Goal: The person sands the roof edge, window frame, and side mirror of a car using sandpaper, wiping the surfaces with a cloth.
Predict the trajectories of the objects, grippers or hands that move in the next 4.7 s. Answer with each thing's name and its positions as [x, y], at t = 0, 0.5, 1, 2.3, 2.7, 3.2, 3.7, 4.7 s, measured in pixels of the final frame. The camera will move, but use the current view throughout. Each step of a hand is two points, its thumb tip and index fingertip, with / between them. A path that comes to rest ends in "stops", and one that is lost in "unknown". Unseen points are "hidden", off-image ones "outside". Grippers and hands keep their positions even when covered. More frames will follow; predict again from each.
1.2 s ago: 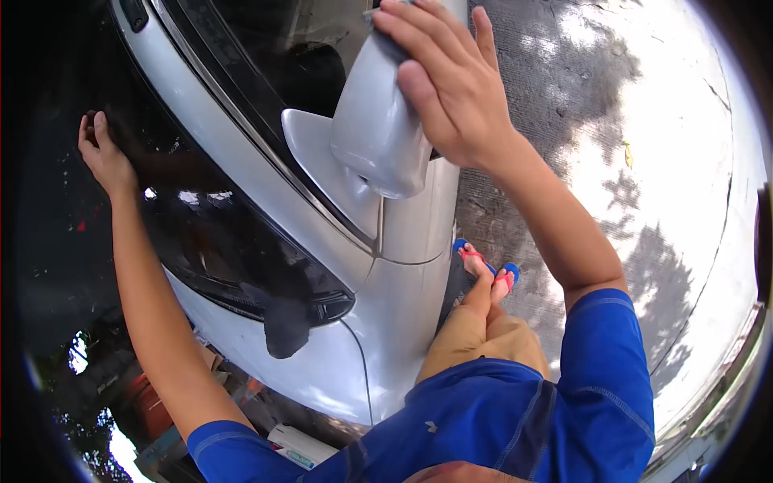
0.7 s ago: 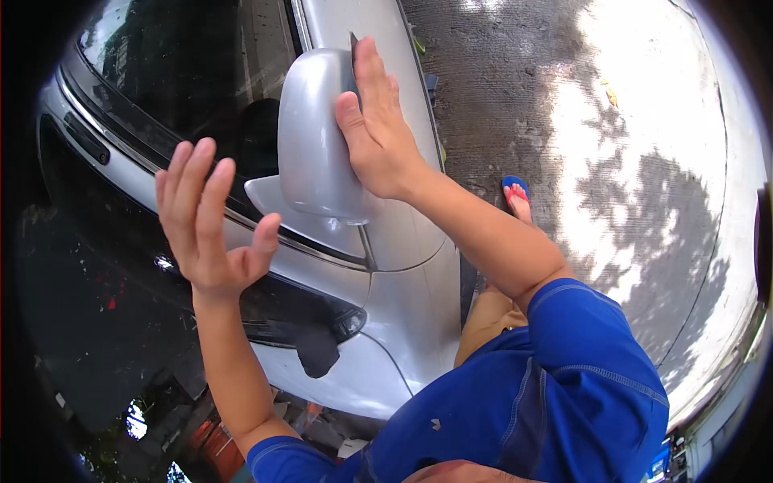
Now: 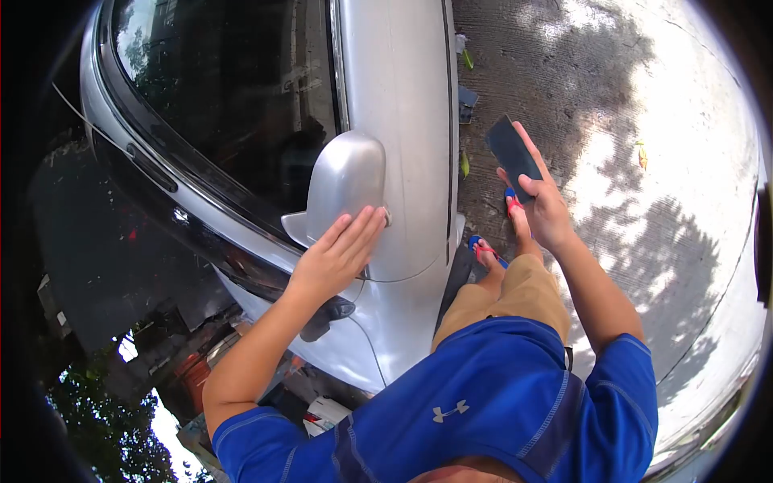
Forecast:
dark sandpaper piece: [512, 155] [396, 156] [372, 211] [344, 155] [313, 177] [349, 157] [426, 158] [393, 178]
left hand: [370, 249]/[379, 209] [354, 272]/[370, 244] [146, 138]/[116, 137] [139, 137]/[118, 134] [139, 139]/[117, 135] [244, 171]/[214, 142] [377, 201]/[380, 158] [275, 168]/[263, 129]
right hand: [513, 182]/[503, 132] [387, 189]/[397, 138] [358, 261]/[377, 213] [332, 248]/[326, 209] [336, 275]/[318, 253] [360, 190]/[348, 152] [423, 162]/[412, 137] [380, 162]/[370, 157]

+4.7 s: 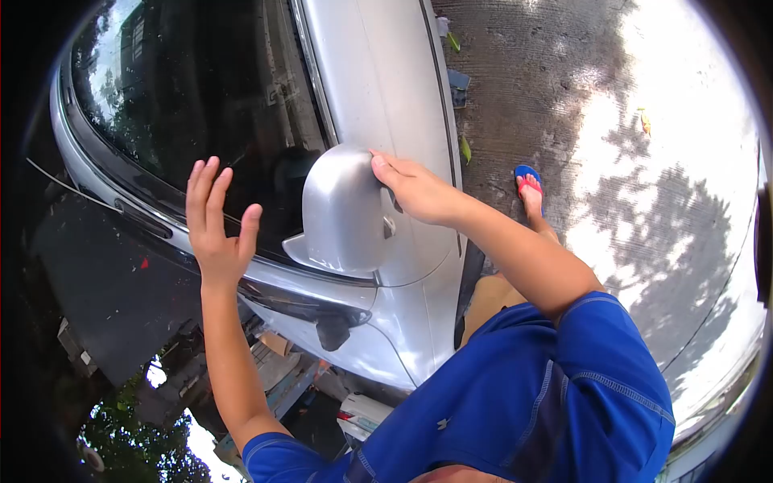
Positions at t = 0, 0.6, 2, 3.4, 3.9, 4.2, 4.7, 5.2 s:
dark sandpaper piece: [389, 191] [580, 218] [504, 286] hidden hidden hidden hidden hidden
dark gray cloth: [332, 330] [332, 330] [324, 277] [580, 237] [625, 238] [632, 204] [489, 62] outside
left hand: [263, 203]/[242, 166] [343, 317]/[323, 304] [404, 261]/[402, 259] [379, 175]/[362, 141] [383, 280]/[351, 267] [411, 284]/[368, 293] [364, 195]/[312, 213] [313, 246]/[305, 271]
right hand: [371, 179]/[362, 170] [599, 219]/[580, 196] [503, 289]/[494, 272] [598, 227]/[580, 221] [646, 229]/[627, 221] [653, 187]/[627, 180] [489, 23]/[465, 48] outside

